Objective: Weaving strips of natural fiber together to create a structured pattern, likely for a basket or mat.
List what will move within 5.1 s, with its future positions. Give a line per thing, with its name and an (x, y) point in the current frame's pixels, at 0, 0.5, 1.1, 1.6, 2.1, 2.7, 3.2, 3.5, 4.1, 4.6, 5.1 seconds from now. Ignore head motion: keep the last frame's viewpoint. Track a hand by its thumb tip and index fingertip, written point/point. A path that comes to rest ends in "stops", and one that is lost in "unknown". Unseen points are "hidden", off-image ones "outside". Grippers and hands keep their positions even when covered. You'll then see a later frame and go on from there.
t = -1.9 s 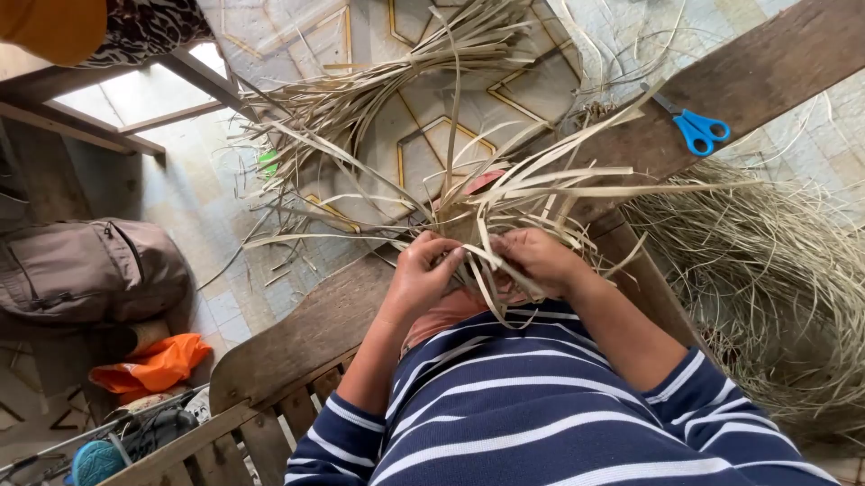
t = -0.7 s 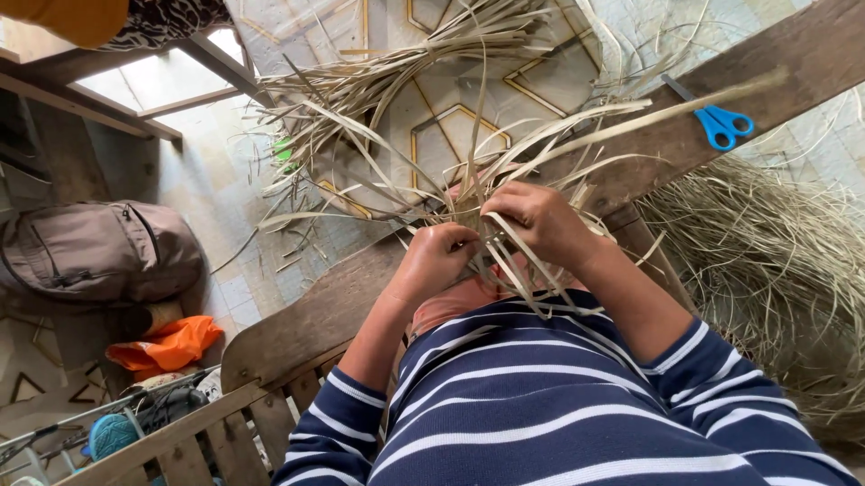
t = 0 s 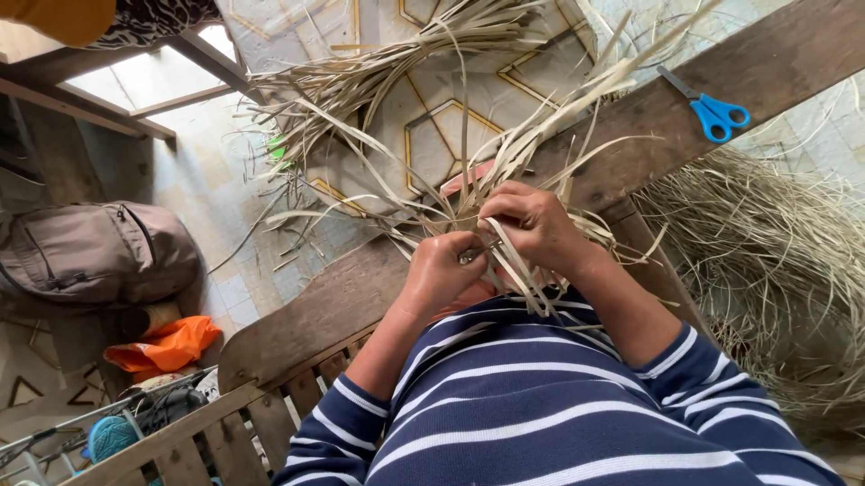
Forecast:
partly woven fiber strip piece: (470, 225) (476, 224) (476, 224) (475, 222) (459, 208) stops
left hand: (488, 259)/(483, 253) (480, 242)/(480, 239) (474, 239)/(476, 233) (468, 242)/(467, 240) (447, 222)/(446, 211) (458, 229)/(462, 219) (468, 232)/(468, 222) (462, 232)/(451, 227) (459, 235)/(462, 227) (455, 230)/(458, 220) (457, 242)/(453, 203)
right hand: (482, 226)/(477, 221) (490, 278)/(488, 272) (479, 256)/(490, 255) (474, 251)/(478, 255) (471, 240)/(477, 228) (473, 238)/(476, 230) (470, 215)/(470, 215) (482, 195)/(483, 199) (471, 234)/(468, 226) (471, 240)/(465, 237) (464, 212)/(458, 206)

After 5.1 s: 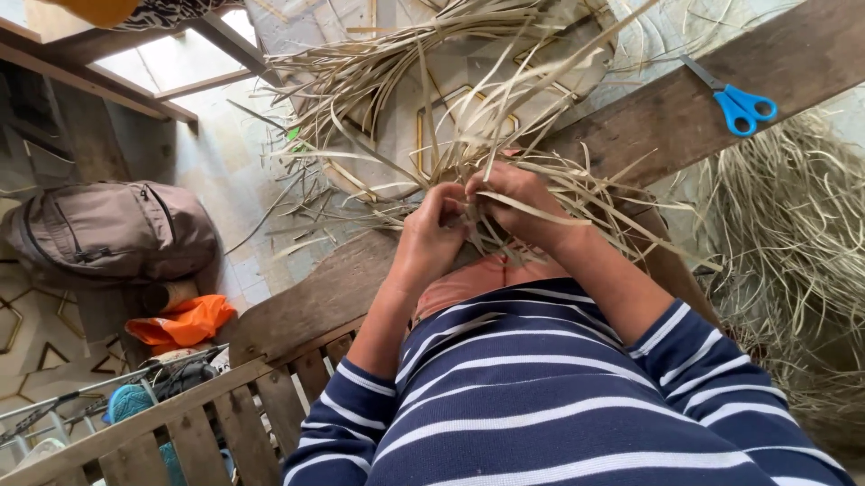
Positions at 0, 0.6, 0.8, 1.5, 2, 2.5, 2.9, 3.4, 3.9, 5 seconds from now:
partly woven fiber strip piece: (466, 192) (458, 197) (461, 194) (460, 193) (459, 203) (456, 199) (453, 197) (452, 201) (458, 202) (450, 205)
left hand: (467, 230)/(464, 190) (440, 210)/(447, 199) (466, 212)/(462, 203) (459, 218)/(460, 204) (385, 233)/(395, 223) (462, 223)/(458, 209) (461, 224)/(461, 216) (465, 226)/(460, 225) (458, 221)/(461, 211) (454, 221)/(452, 213)
right hand: (475, 200)/(469, 193) (472, 193)/(467, 191) (463, 198)/(459, 192) (464, 213)/(460, 204) (492, 203)/(488, 191) (458, 207)/(471, 207) (464, 216)/(459, 212) (482, 249)/(477, 235) (495, 209)/(492, 204) (464, 208)/(459, 197)

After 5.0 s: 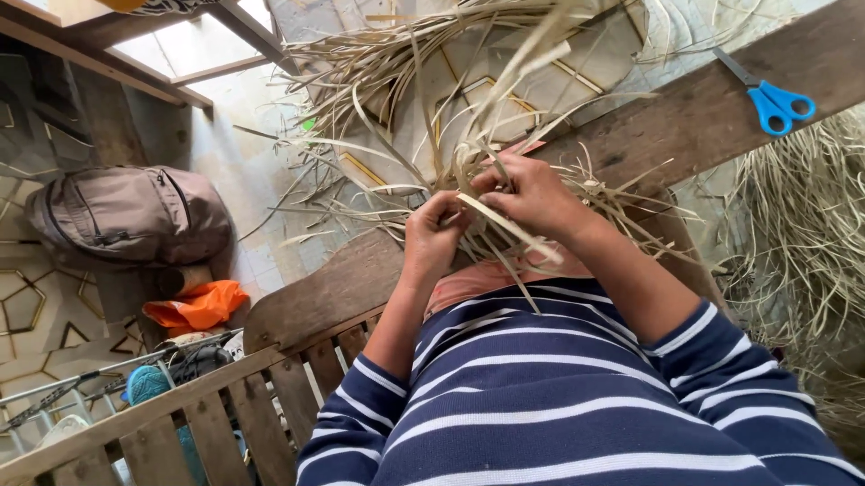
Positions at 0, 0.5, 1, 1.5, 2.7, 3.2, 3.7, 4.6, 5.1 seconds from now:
left hand: (471, 216)/(469, 207) (474, 208)/(474, 205) (476, 219)/(473, 220) (473, 213)/(476, 214) (475, 230)/(473, 219) (471, 216)/(467, 212) (468, 220)/(479, 212) (487, 218)/(487, 215) (488, 201)/(485, 204)
right hand: (482, 202)/(477, 191) (479, 196)/(474, 194) (497, 205)/(494, 202) (509, 192)/(514, 188) (469, 212)/(475, 206) (487, 246)/(491, 237) (486, 242)/(498, 249) (492, 223)/(497, 226) (527, 221)/(557, 196)

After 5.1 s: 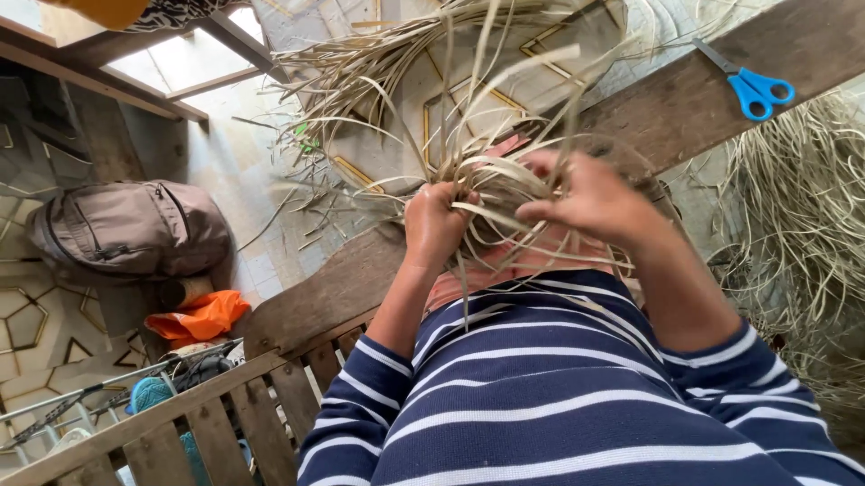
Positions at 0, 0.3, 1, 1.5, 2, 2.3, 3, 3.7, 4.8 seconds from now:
left hand: (476, 196)/(473, 199) (472, 178)/(469, 186) (480, 192)/(477, 192) (486, 222)/(477, 208) (487, 213)/(478, 201) (489, 206)/(479, 190) (473, 187)/(473, 185) (350, 127)/(366, 132) (478, 184)/(475, 186)
right hand: (512, 211)/(541, 186) (546, 251)/(526, 238) (493, 205)/(497, 195) (482, 161)/(484, 172) (491, 154)/(503, 166) (509, 204)/(521, 205) (484, 198)/(485, 214) (463, 255)/(477, 265) (510, 155)/(512, 162)

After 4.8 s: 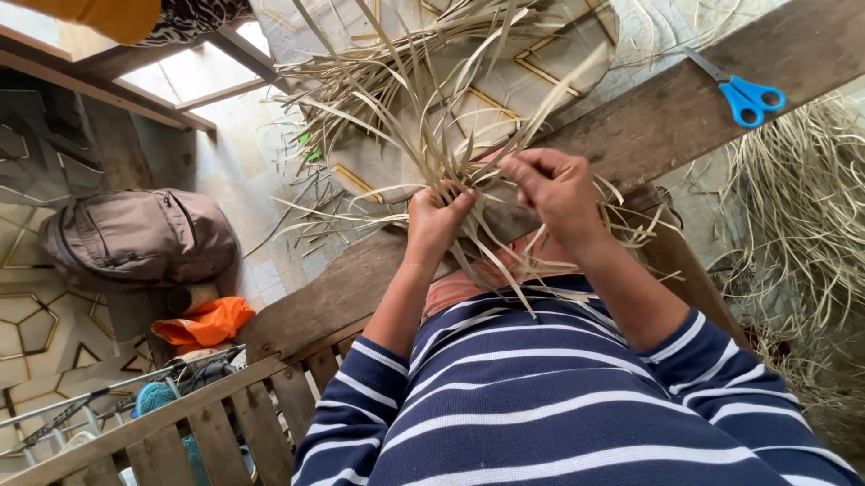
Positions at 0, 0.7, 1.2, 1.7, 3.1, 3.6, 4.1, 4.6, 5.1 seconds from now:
partly woven fiber strip piece: (462, 192) (454, 197) (436, 209) (443, 204) (443, 204) (440, 203) (444, 211) (448, 212) (453, 211)
left hand: (473, 190)/(471, 192) (468, 210)/(463, 206) (486, 274)/(491, 265) (429, 216)/(435, 218) (264, 188)/(268, 179) (430, 219)/(424, 223) (441, 237)/(440, 237) (454, 243)/(453, 237) (456, 243)/(455, 242)
right hand: (503, 161)/(505, 168) (474, 208)/(465, 200) (452, 218)/(458, 209) (450, 219)/(450, 210) (464, 217)/(466, 210) (464, 211)/(465, 208) (467, 223)/(465, 233) (466, 238)/(474, 240) (481, 215)/(478, 223)

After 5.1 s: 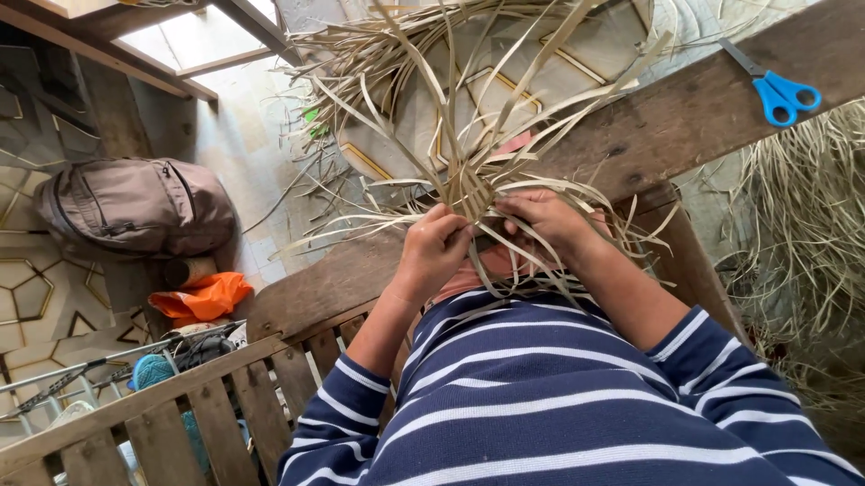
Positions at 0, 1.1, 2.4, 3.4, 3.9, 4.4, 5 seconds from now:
left hand: (472, 230)/(470, 229) (477, 224)/(479, 222) (469, 219)/(466, 221) (465, 221)/(465, 207) (470, 234)/(470, 223) stops
right hand: (499, 203)/(495, 212) (490, 253)/(496, 252) (479, 243)/(474, 241) (461, 209)/(463, 201) (476, 198)/(478, 203) (486, 250)/(478, 244) (484, 246)/(478, 244)

